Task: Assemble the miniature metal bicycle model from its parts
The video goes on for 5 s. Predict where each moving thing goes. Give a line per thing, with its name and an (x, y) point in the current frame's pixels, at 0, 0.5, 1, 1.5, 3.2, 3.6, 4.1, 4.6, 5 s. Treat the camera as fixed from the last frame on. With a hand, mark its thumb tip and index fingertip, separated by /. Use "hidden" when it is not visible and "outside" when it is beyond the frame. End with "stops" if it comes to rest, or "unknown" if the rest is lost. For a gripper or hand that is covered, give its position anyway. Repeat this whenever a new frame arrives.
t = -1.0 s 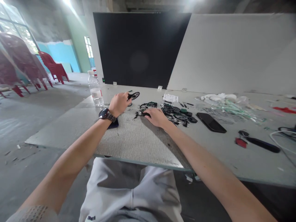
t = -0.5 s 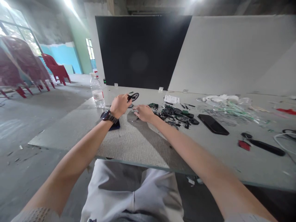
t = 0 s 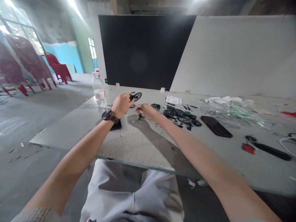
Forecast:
black miniature bicycle model: (133, 98) (137, 116) (142, 120) stops
left hand: (134, 99)/(131, 101) (146, 112)/(137, 114) (147, 119)/(139, 120) (146, 121)/(138, 120) stops
right hand: (138, 110)/(136, 112) (159, 105)/(158, 104) (147, 109)/(145, 107) (162, 112)/(160, 111) (139, 102)/(139, 104) (152, 97)/(149, 100) (149, 102)/(144, 100) (146, 110)/(144, 110) (145, 112)/(143, 112)

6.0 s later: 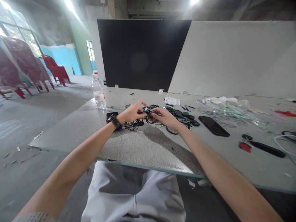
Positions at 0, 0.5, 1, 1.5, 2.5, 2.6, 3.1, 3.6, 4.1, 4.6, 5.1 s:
black miniature bicycle model: (142, 120) (144, 117) (145, 116) (145, 117) (147, 114) (147, 114) (144, 118) (144, 119) (137, 121) (135, 124) (135, 125)
left hand: (147, 115)/(147, 108) (145, 107)/(145, 104) (144, 106)/(145, 103) (146, 107)/(146, 105) (147, 109)/(146, 105) (147, 110)/(146, 105) (147, 112)/(146, 108) (147, 111)/(148, 107) (145, 113)/(146, 112) (147, 119)/(147, 118) (149, 119)/(148, 119)
right hand: (150, 113)/(150, 115) (151, 110)/(152, 105) (152, 109)/(153, 106) (154, 108)/(151, 108) (156, 109)/(153, 102) (156, 109)/(153, 103) (154, 111)/(149, 107) (154, 111)/(148, 107) (154, 109)/(150, 106) (159, 122)/(159, 123) (158, 120)/(160, 123)

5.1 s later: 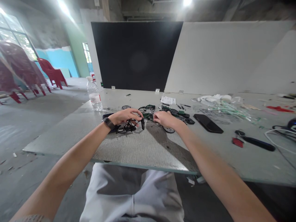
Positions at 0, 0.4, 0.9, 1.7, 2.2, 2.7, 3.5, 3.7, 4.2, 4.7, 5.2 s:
black miniature bicycle model: (130, 125) (130, 126) (129, 126) (116, 114) (117, 115) (117, 116) (126, 126) stops
left hand: (143, 119)/(143, 119) (143, 120)/(143, 119) (143, 121)/(144, 120) (127, 104)/(128, 104) (128, 105)/(129, 106) (130, 107)/(130, 108) (139, 120)/(139, 121) stops
right hand: (153, 120)/(156, 122) (155, 122)/(155, 123) (151, 118)/(147, 117) (144, 118)/(140, 119) (139, 121)/(136, 120) (138, 120)/(135, 120) (163, 112)/(159, 113) (167, 118)/(164, 119) (165, 117)/(161, 118) (169, 113)/(165, 115) (175, 120)/(171, 121)

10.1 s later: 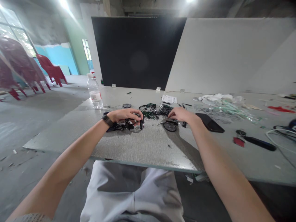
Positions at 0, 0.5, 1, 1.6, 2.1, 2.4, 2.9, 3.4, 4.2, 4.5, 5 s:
black miniature bicycle model: (128, 125) (128, 125) (128, 124) (128, 125) (129, 125) (130, 124) (134, 123) (136, 124) (135, 125) stops
left hand: (142, 120)/(142, 120) (141, 120)/(142, 120) (143, 113)/(142, 119) (142, 114)/(146, 118) (143, 115)/(147, 117) (143, 110)/(144, 114) (141, 110)/(141, 113) stops

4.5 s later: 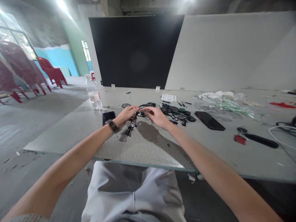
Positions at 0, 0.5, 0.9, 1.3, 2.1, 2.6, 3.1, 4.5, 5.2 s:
black miniature bicycle model: (133, 123) (132, 123) (133, 122) (133, 122) (134, 121) (135, 122) (139, 123) stops
right hand: (143, 111)/(140, 112) (144, 110)/(141, 111) (144, 109)/(142, 109) (143, 107)/(142, 107) (143, 107)/(142, 105) (141, 108)/(141, 106) (143, 108)/(142, 106) (143, 108)/(142, 107) (142, 111)/(139, 112)

